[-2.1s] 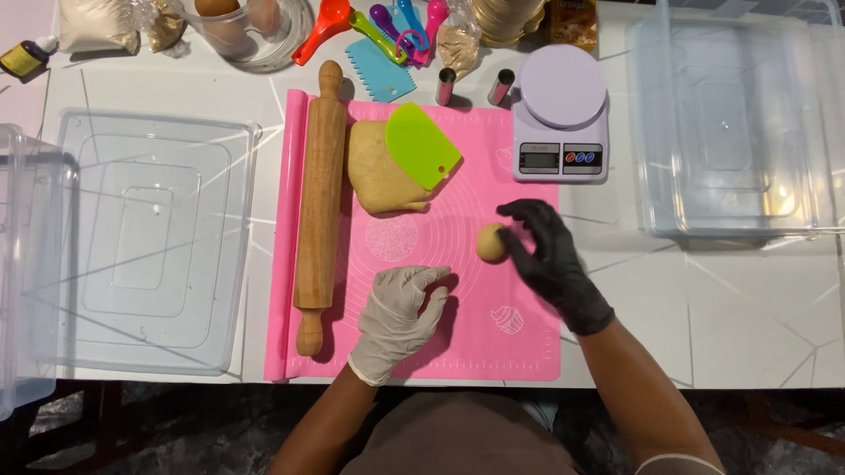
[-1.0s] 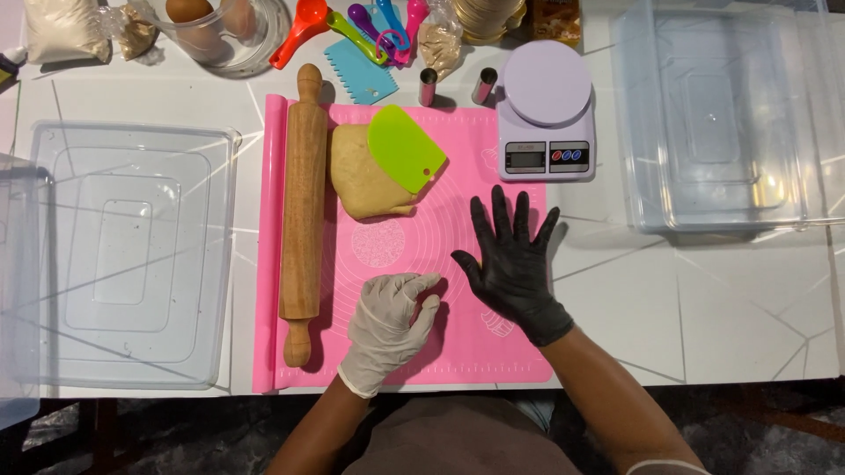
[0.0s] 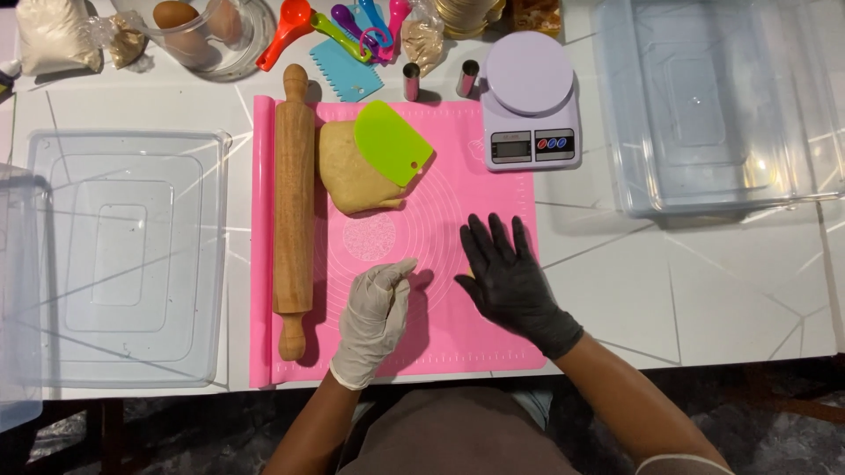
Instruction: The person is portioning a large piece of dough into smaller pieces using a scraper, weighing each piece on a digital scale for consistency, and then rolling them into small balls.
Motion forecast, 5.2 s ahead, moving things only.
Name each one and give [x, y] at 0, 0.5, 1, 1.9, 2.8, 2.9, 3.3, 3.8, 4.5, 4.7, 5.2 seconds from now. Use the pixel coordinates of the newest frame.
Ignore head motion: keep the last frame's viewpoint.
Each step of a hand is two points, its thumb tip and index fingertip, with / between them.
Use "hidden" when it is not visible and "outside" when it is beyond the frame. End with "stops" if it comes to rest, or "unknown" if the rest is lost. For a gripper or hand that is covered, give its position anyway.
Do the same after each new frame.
small dough ball: [488, 274] [491, 268] [478, 279] [470, 274] [455, 262] [456, 263] [455, 261] [452, 252] [458, 256] [462, 259] [465, 258]
left hand: [400, 282]/[411, 260] [402, 282]/[412, 261] [398, 279]/[404, 259] [400, 282]/[406, 259] [462, 251]/[467, 231] [464, 258]/[465, 239] [459, 256]/[455, 235] [445, 251]/[442, 231] [455, 264]/[448, 234] [455, 267]/[451, 242] [453, 263]/[445, 240]
right hand: [454, 277]/[461, 229] [446, 260]/[451, 216] [420, 279]/[429, 225] [477, 303]/[453, 255] [460, 277]/[458, 244] [450, 296]/[453, 234] [450, 291]/[451, 246] [459, 259]/[462, 242] [472, 251]/[467, 242] stops

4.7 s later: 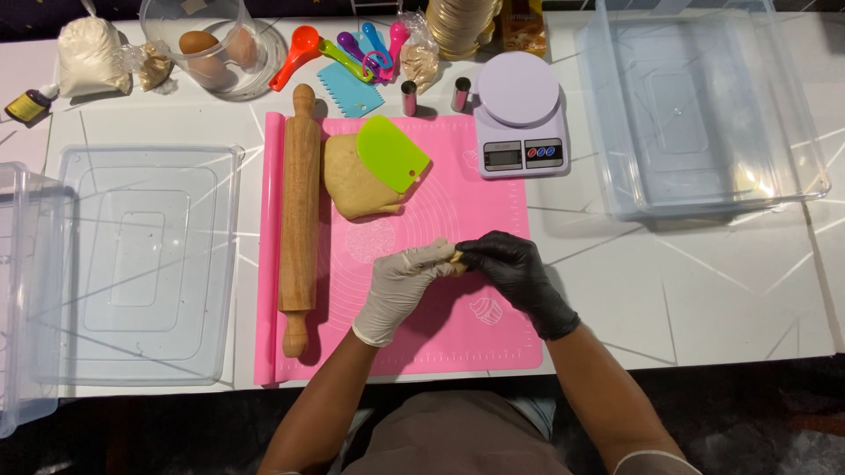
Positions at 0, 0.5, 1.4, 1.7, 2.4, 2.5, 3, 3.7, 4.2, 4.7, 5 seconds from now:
small dough ball: [456, 260] [459, 259] [451, 254] [455, 251] [457, 254] [459, 256] [461, 257] [460, 251] [453, 241] [457, 238] [460, 239]
left hand: [450, 269]/[446, 245] [448, 265]/[440, 243] [449, 259]/[443, 238] [457, 267]/[442, 238] [472, 259]/[474, 245] [462, 262]/[468, 247] [472, 263]/[466, 251] [464, 257]/[457, 249] [458, 253]/[445, 231] [462, 248]/[452, 219] [465, 264]/[450, 213]

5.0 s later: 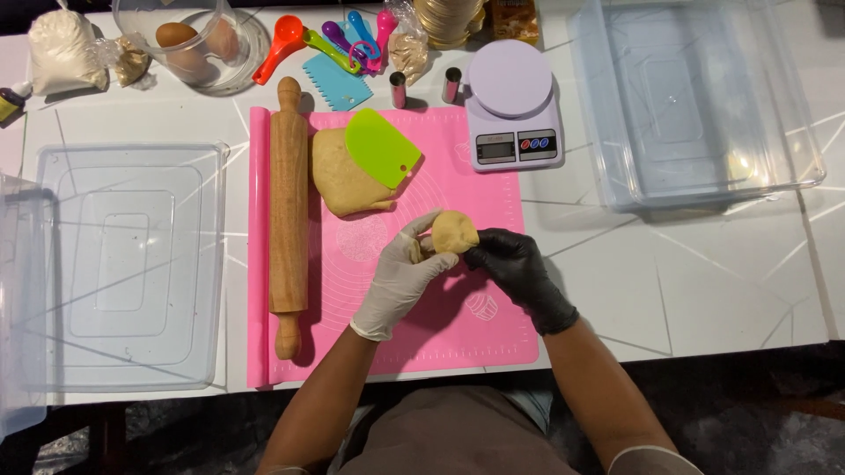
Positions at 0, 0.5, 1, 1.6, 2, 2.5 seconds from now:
left hand: [460, 259]/[443, 208] [460, 278]/[436, 220] [444, 261]/[447, 222] [456, 260]/[439, 224] [458, 261]/[443, 224] [455, 248]/[442, 214]
right hand: [462, 254]/[461, 241] [465, 254]/[463, 240] [469, 253]/[469, 236] [457, 256]/[463, 222] [468, 248]/[468, 228] [466, 252]/[467, 233]

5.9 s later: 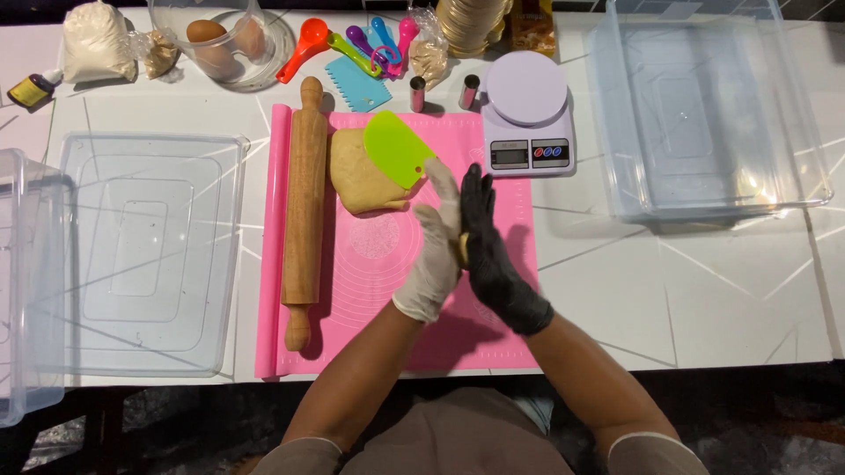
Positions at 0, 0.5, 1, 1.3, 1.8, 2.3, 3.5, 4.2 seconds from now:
small dough ball: [463, 248] [467, 230] [446, 220] [452, 236] [468, 250] [473, 241] [451, 246] hidden
left hand: [418, 206]/[432, 169] [420, 209]/[433, 171] [408, 196]/[417, 158] [406, 193]/[424, 158] [426, 200]/[449, 169] [433, 218]/[455, 175] [414, 211]/[435, 173] [425, 212]/[430, 177]
right hand: [467, 226]/[469, 177] [468, 196]/[479, 135] [443, 218]/[452, 163] [456, 216]/[462, 164] [460, 214]/[460, 155] [472, 192]/[474, 134] [451, 236]/[450, 182] [454, 209]/[455, 151]

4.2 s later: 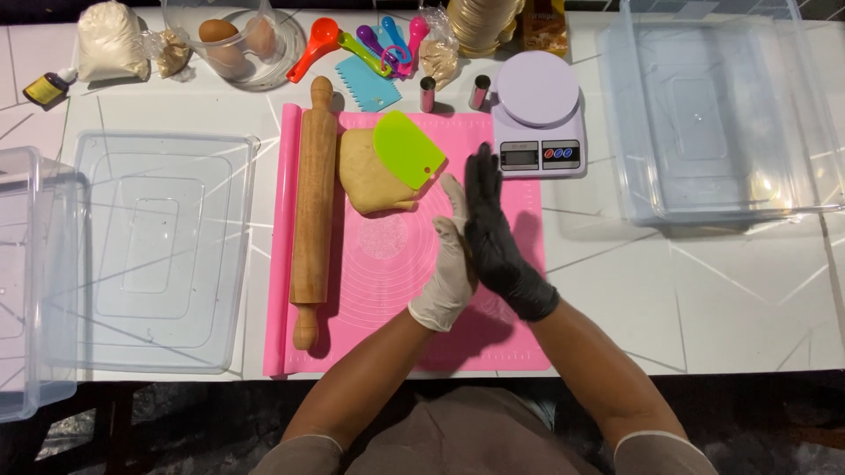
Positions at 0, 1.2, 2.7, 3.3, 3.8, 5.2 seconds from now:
small dough ball: hidden [460, 254] [467, 254] [484, 253] [466, 258] [478, 254]
left hand: [436, 214]/[442, 180] [423, 200]/[435, 167] [416, 199]/[438, 161] [419, 200]/[431, 160] [422, 213]/[453, 174] [436, 219]/[470, 184]
right hand: [466, 213]/[468, 154] [472, 258]/[468, 186] [472, 270]/[471, 189] [479, 232]/[478, 173] [473, 269]/[474, 190] [473, 225]/[491, 156]

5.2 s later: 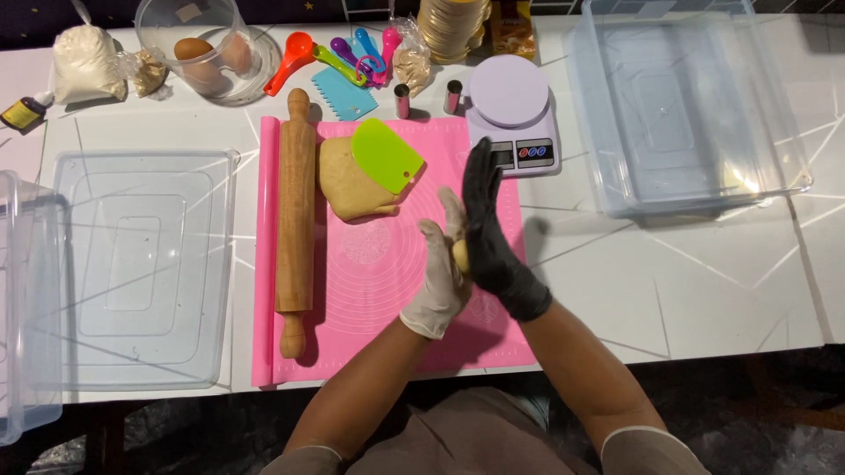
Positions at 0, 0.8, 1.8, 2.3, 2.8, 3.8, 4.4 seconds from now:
small dough ball: [461, 256] [449, 255] [448, 265] [447, 270] [454, 262] [446, 264] [446, 265]
left hand: [419, 224]/[451, 189] [407, 206]/[431, 171] [406, 215]/[441, 181] [393, 203]/[425, 168] [389, 212]/[449, 183] [381, 212]/[448, 180] [372, 219]/[429, 178]
right hand: [453, 227]/[467, 160] [447, 265]/[445, 185] [451, 255]/[447, 172] [436, 274]/[445, 188] [567, 184]/[519, 126] [456, 259]/[464, 174] [513, 207]/[492, 159]

